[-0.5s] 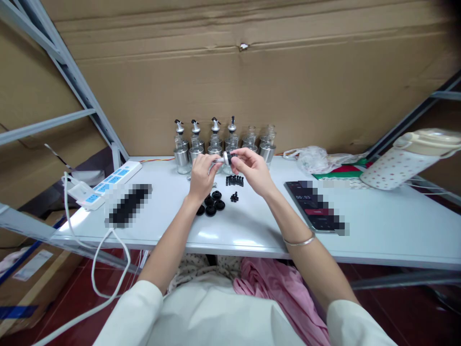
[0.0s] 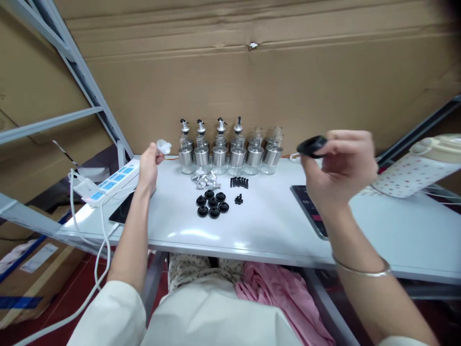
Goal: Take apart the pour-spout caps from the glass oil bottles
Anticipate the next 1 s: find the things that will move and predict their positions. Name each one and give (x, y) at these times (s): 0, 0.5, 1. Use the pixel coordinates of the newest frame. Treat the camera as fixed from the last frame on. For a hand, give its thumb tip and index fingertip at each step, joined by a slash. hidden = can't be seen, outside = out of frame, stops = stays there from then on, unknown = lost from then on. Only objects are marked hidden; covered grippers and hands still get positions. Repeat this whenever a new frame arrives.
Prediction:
silver metal pour spout: (164, 147) (192, 180) (186, 184)
round black cap base: (312, 146) (224, 179) (232, 187)
left hand: (162, 135)/(171, 155) (191, 183)/(192, 184) (187, 185)/(187, 184)
right hand: (292, 152)/(297, 153) (219, 177)/(219, 174) (234, 187)/(228, 185)

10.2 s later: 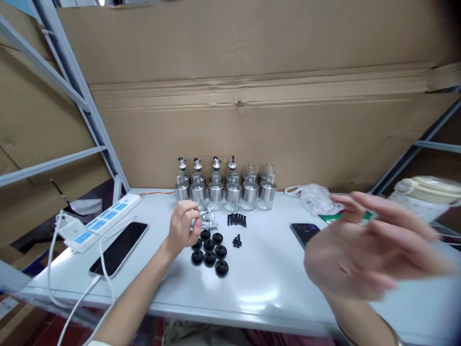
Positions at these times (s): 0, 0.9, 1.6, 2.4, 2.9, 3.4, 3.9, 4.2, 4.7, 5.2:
left hand: (198, 217)/(200, 220) (187, 211)/(190, 216) (184, 209)/(188, 215) (184, 210)/(187, 219) stops
right hand: (363, 266)/(359, 219) (285, 220)/(280, 202) (308, 213)/(299, 199) (309, 209)/(300, 197) (313, 208)/(304, 196) (313, 204)/(303, 195) (307, 207)/(298, 197) (305, 208)/(295, 198) (300, 206)/(292, 198) (299, 207)/(290, 198)

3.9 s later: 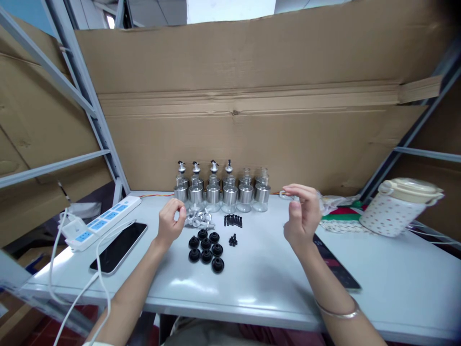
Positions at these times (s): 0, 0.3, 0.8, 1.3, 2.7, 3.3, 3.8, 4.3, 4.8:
left hand: (183, 206)/(183, 216) (183, 206)/(183, 215) (183, 206)/(183, 215) (184, 206)/(184, 215) (204, 224)/(212, 221) (205, 216)/(209, 216) (211, 225)/(215, 223) stops
right hand: (292, 201)/(284, 192) (290, 202)/(282, 194) (287, 201)/(279, 194) (286, 202)/(278, 194) (238, 216)/(235, 216) (230, 215)/(227, 214) (222, 216)/(220, 219) (238, 231)/(232, 233) (237, 235)/(232, 237)

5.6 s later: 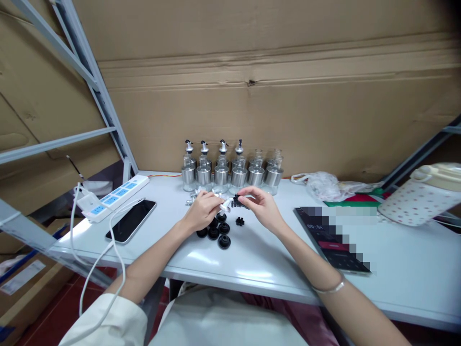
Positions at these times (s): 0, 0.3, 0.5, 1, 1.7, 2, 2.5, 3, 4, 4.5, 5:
silver metal pour spout: (226, 205) (226, 205) (226, 205) (229, 207) (229, 207) (228, 206) (229, 207) (229, 208) (226, 202) (228, 203) (242, 191)
small black spout tip: (236, 196) (236, 198) (235, 198) (235, 198) (237, 199) (236, 199) (235, 199) (239, 201) hidden hidden (250, 188)
right hand: (237, 197)/(237, 196) (236, 200)/(237, 198) (236, 201)/(238, 197) (239, 199)/(244, 200) (238, 200)/(238, 199) (238, 201)/(236, 202) (237, 203)/(237, 200) (238, 201)/(230, 201) (229, 200)/(229, 194) (226, 211)/(230, 197) (233, 198)/(247, 189)

